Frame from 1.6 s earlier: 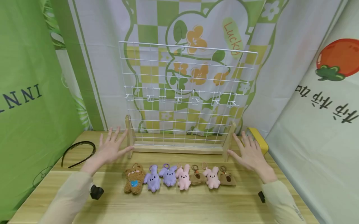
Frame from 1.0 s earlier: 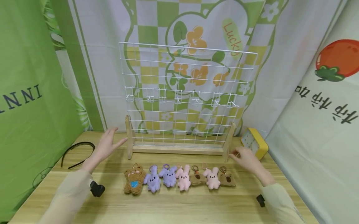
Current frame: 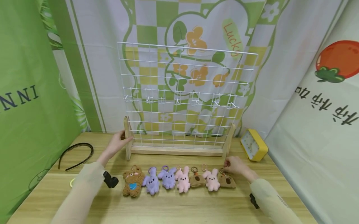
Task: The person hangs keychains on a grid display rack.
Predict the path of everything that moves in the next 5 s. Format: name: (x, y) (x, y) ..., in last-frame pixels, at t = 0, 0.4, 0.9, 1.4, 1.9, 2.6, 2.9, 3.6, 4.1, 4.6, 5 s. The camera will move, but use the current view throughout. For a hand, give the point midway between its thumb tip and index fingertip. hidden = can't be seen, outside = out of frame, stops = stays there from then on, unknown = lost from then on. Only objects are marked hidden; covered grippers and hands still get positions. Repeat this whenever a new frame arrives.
brown capybara plush keychain: (227, 181) (227, 181) (227, 182) (227, 182) (227, 181) (232, 167) (234, 145) (230, 125) (231, 124) (228, 123) (228, 122)
right hand: (226, 168) (226, 168) (227, 169) (227, 170) (233, 165) (241, 150) (242, 134) (241, 107) (239, 106) (240, 108) (240, 122)

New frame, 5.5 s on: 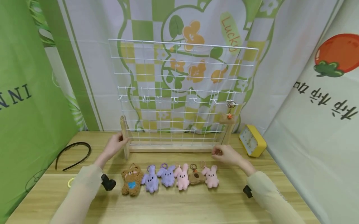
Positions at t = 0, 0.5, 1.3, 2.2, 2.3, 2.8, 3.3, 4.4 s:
pink bunny plush keychain: (211, 177) (211, 177) (211, 178) (211, 178) (211, 178) (208, 150) (209, 124) (208, 123)
right hand: (214, 155) (207, 160) (208, 161) (212, 154) (213, 154) (217, 135) (220, 104) (222, 105)

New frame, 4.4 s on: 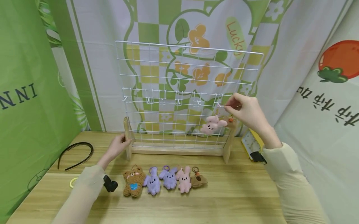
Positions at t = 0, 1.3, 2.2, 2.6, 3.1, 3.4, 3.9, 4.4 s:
brown capybara plush keychain: (199, 180) (199, 181) (199, 181) (199, 182) (199, 174) (199, 158) (195, 127) (197, 121)
right hand: (227, 108) (202, 166) (201, 168) (202, 165) (204, 159) (205, 143) (201, 109) (202, 102)

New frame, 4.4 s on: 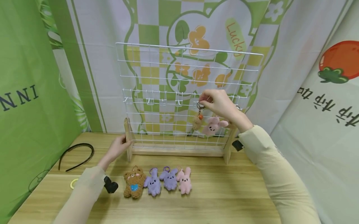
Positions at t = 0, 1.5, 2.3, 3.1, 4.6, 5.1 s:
pink bunny plush keychain: (185, 181) (185, 181) (184, 182) (184, 176) (179, 123) (176, 125)
right hand: (202, 103) (185, 163) (187, 165) (189, 155) (184, 102) (180, 131)

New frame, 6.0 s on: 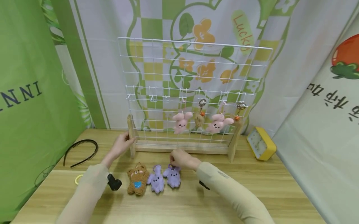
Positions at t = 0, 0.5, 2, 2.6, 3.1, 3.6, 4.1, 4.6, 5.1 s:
purple bunny plush keychain: (173, 177) (173, 176) (174, 171) (167, 135) (167, 114) (168, 116) stops
right hand: (175, 163) (174, 164) (176, 156) (170, 120) (169, 96) (168, 97) (170, 102) (163, 157) (161, 166)

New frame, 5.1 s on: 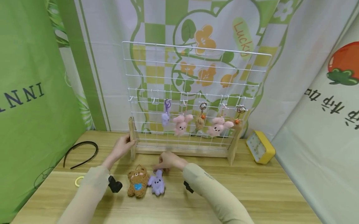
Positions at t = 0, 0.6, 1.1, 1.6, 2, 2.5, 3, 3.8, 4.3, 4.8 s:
purple bunny plush keychain: (158, 184) (158, 183) (158, 184) (157, 183) (159, 165) (155, 133) (157, 119) (151, 118) stops
right hand: (161, 168) (163, 168) (162, 169) (161, 164) (161, 153) (158, 116) (157, 101) (158, 99) (152, 131) (148, 163)

